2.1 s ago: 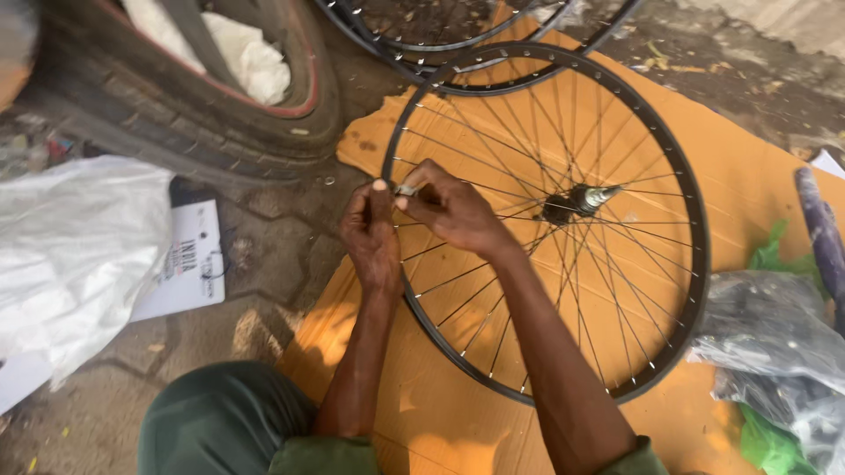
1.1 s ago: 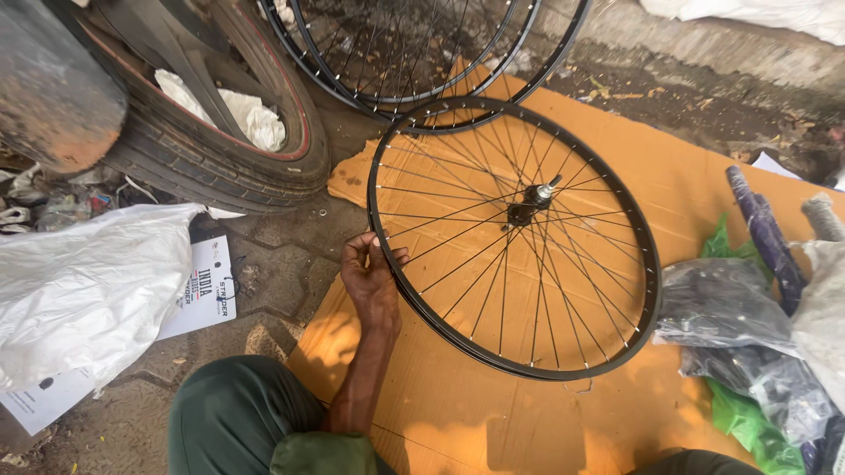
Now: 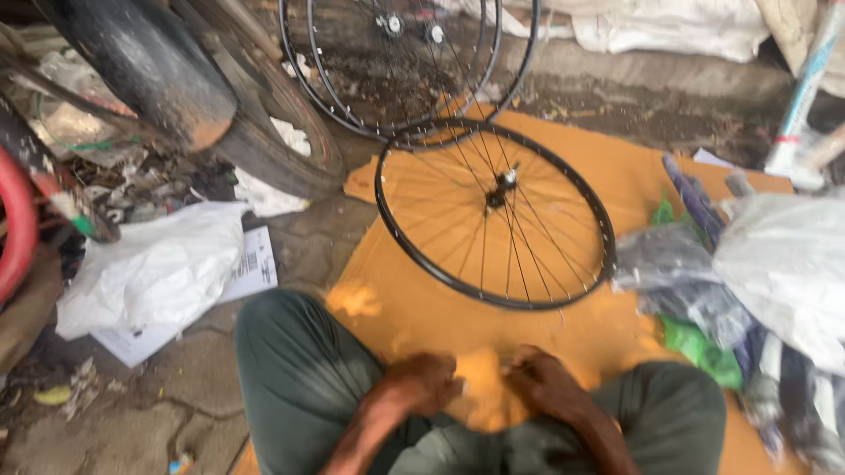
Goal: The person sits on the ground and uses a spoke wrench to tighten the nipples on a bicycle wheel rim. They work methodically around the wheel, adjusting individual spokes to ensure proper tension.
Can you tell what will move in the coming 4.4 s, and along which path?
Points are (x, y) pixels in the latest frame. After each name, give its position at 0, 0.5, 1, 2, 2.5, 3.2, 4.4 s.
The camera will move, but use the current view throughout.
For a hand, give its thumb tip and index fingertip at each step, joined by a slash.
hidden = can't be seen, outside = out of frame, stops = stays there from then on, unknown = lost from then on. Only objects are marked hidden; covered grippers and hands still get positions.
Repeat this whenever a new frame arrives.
black spoked bicycle wheel: (498, 198) (498, 198) (498, 198) (511, 197) (507, 193) (538, 183) (529, 176)
round silver spoke wrench: hidden hidden (484, 306) (405, 192) (398, 196) (397, 190) (402, 195)
left hand: (462, 374)/(447, 368) (442, 443)/(426, 449) (449, 329)/(430, 297) (384, 203)/(380, 181) (380, 209)/(382, 190) (379, 207)/(380, 192) (380, 203)/(386, 199)
right hand: (512, 375)/(512, 375) (450, 392)/(460, 382) (479, 318)/(487, 297) (406, 201)/(406, 183) (401, 203)/(412, 183) (393, 211)/(403, 189) (400, 214)/(398, 185)

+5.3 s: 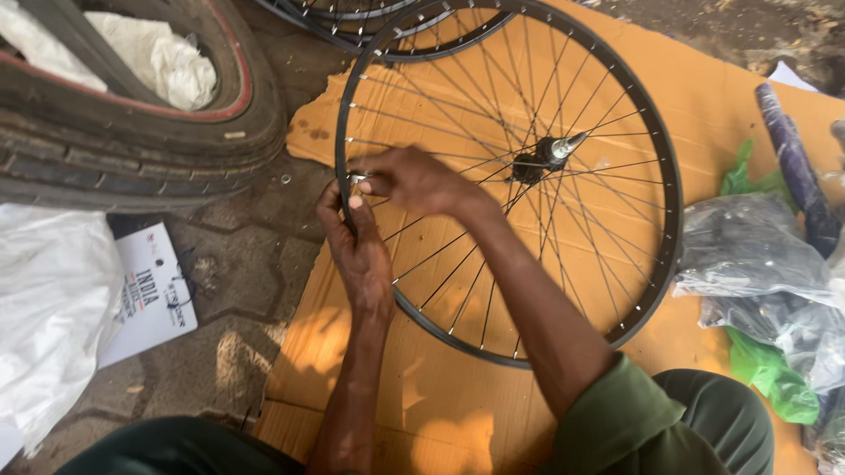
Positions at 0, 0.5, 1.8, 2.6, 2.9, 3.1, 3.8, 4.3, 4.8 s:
round silver spoke wrench: (358, 177) (352, 172) (357, 177) (356, 183) (364, 183) (356, 184) (360, 183) (361, 180) (383, 175)
left hand: (358, 196)/(347, 180) (336, 198)/(334, 171) (337, 201)/(338, 174) (340, 199)/(342, 171) (341, 200)/(343, 174) (340, 200)/(342, 173) (344, 199)/(345, 174) (342, 198)/(339, 173) (349, 197)/(342, 171)
right hand: (363, 198)/(349, 168) (353, 187)/(365, 180) (359, 197)/(365, 185) (356, 192)/(370, 182) (370, 192)/(375, 187) (357, 192)/(369, 186) (364, 189)/(376, 178) (364, 200)/(371, 182) (379, 195)/(384, 167)

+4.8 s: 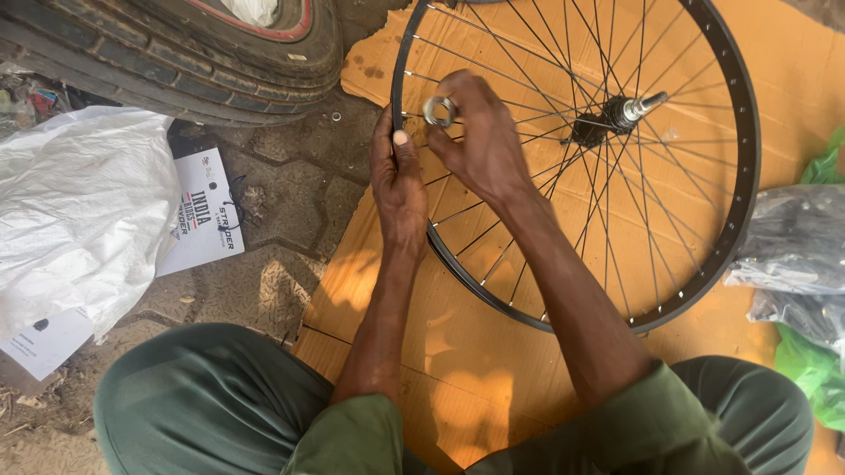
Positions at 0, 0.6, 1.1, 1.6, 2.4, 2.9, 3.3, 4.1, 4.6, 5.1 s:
round silver spoke wrench: (440, 112) (427, 128) (419, 124) (432, 112) (416, 124) (418, 128) (416, 128) (412, 112) (412, 130) (411, 124)
left hand: (401, 132)/(395, 104) (389, 139)/(403, 124) (390, 137)/(403, 121) (392, 128)/(400, 104) (381, 134)/(401, 109) (381, 133)/(401, 111) (380, 133)/(399, 108) (385, 131)/(396, 109) (379, 136)/(400, 132) (381, 139)/(402, 130)
right hand: (432, 135)/(442, 104) (423, 144)/(432, 118) (422, 149)/(430, 135) (434, 129)/(431, 86) (419, 140)/(427, 125) (416, 147)/(427, 128) (414, 146)/(427, 131) (413, 108)/(429, 108) (414, 144)/(412, 115) (404, 146)/(419, 124)

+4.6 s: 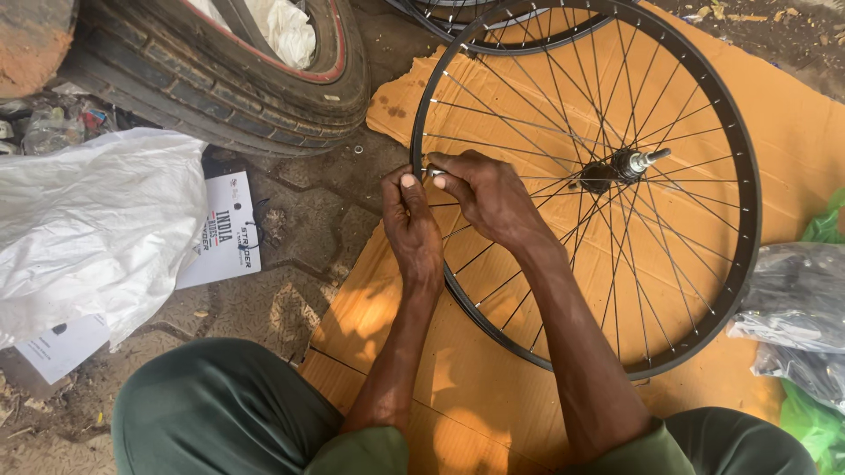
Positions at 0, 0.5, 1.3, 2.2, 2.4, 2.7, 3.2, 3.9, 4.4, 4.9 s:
round silver spoke wrench: (436, 173) (435, 168) (436, 177) (431, 170) (438, 151) (441, 163) stops
left hand: (406, 177)/(424, 174) (407, 179)/(426, 173) (407, 178)/(424, 172) (408, 177)/(425, 171) (413, 175)/(421, 158) stops
right hand: (437, 186)/(436, 160) (428, 187)/(442, 169) (433, 183)/(448, 169) (434, 192)/(444, 186) (440, 171)/(450, 160) (443, 178)/(437, 144) (431, 190)/(442, 178) (434, 187)/(441, 165) stops

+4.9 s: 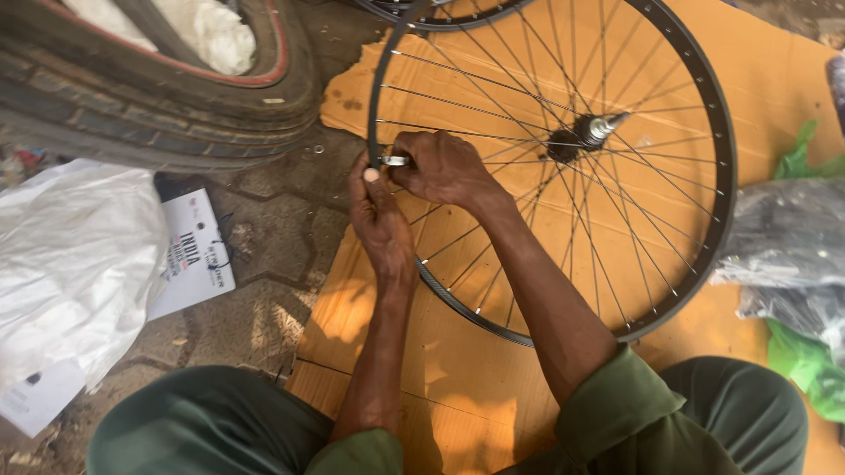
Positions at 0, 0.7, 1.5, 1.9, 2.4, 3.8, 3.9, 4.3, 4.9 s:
round silver spoke wrench: (395, 160) (390, 156) (393, 161) (396, 158) (388, 154) (392, 163) (392, 159) (392, 164) (392, 138)
right hand: (395, 177)/(401, 162) (391, 171)/(397, 148) (392, 179)/(402, 163) (394, 181)/(405, 162) (391, 173)/(404, 164) (396, 175)/(402, 155) (389, 180)/(397, 159) (394, 173)/(398, 154) (391, 155)/(400, 139)

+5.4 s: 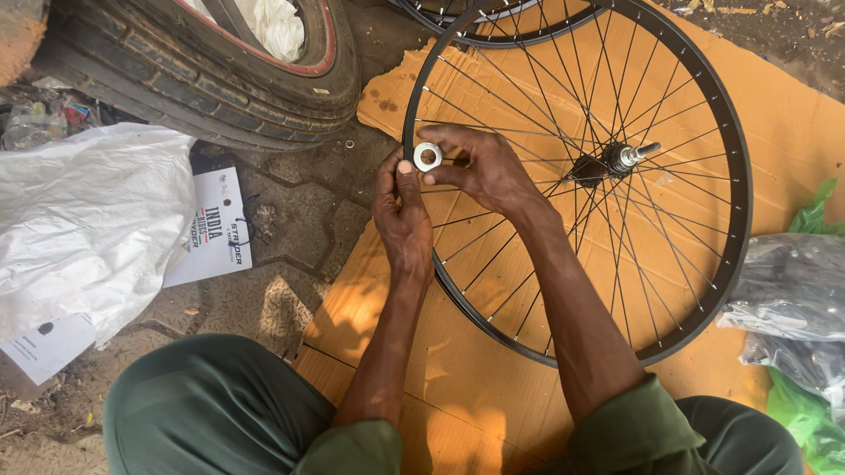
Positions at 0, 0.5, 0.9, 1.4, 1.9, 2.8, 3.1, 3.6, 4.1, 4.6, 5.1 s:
right hand: (425, 177)/(423, 148) (424, 169)/(433, 155) (425, 176)/(431, 155) (426, 176)/(436, 160) (424, 177)/(433, 165) (424, 177)/(431, 156) (429, 177)/(438, 159) (424, 176)/(439, 161) (431, 174)/(430, 143) (418, 173)/(434, 154) (422, 169)/(440, 153)

